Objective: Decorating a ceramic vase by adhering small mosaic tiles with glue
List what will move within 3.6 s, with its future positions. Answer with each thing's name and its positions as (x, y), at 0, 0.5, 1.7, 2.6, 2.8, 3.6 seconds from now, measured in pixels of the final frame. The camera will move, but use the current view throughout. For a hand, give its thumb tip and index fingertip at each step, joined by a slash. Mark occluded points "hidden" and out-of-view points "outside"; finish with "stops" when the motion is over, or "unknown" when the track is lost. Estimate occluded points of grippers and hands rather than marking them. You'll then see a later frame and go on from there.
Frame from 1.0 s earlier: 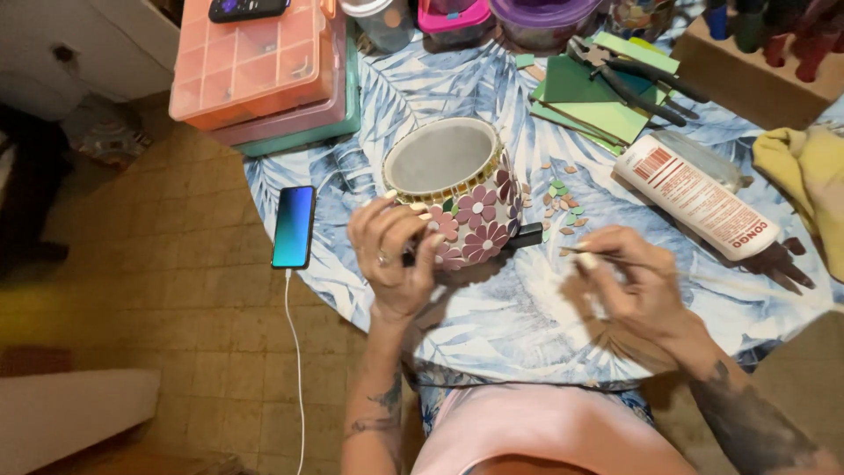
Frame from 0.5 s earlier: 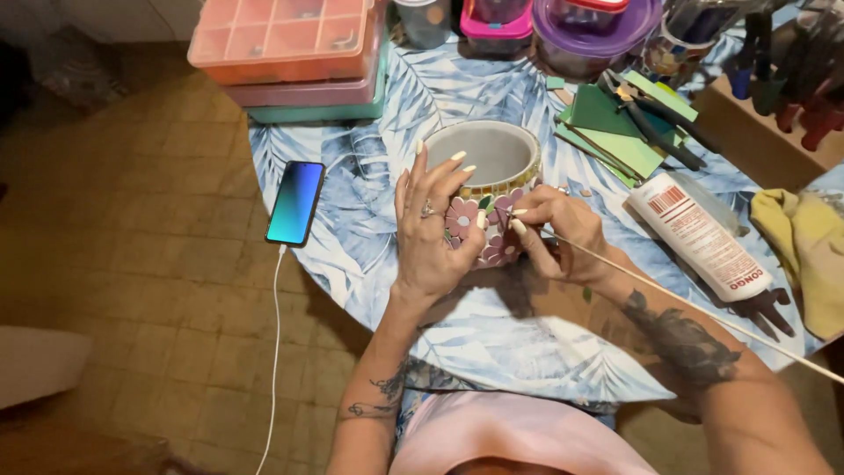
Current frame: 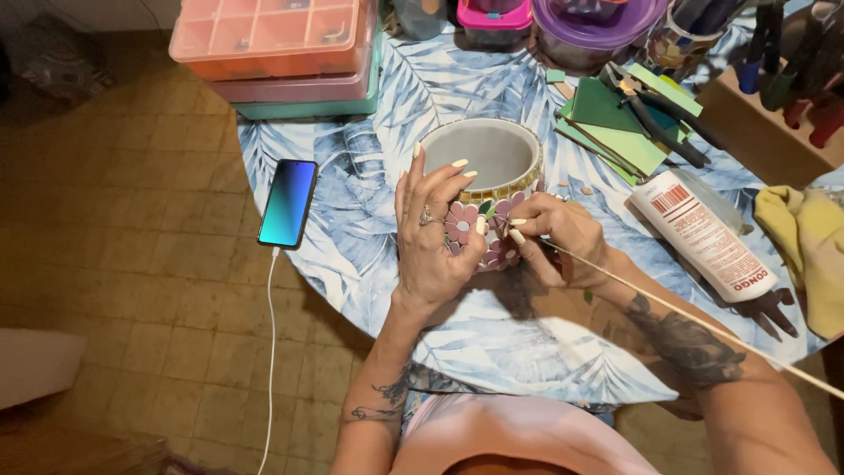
thin wooden stick: (679, 311) (674, 300) (715, 207) (710, 172) (708, 158) (605, 194)
left hand: (482, 224)/(471, 178) (480, 225)/(471, 180) (442, 296)/(403, 241) (426, 300)/(389, 241) (426, 298)/(389, 240) (430, 310)/(409, 255)
right hand: (512, 233)/(517, 229) (513, 234)/(517, 231) (600, 224)/(603, 233) (604, 232)/(605, 242) (609, 227)/(613, 243) (622, 275)/(650, 295)

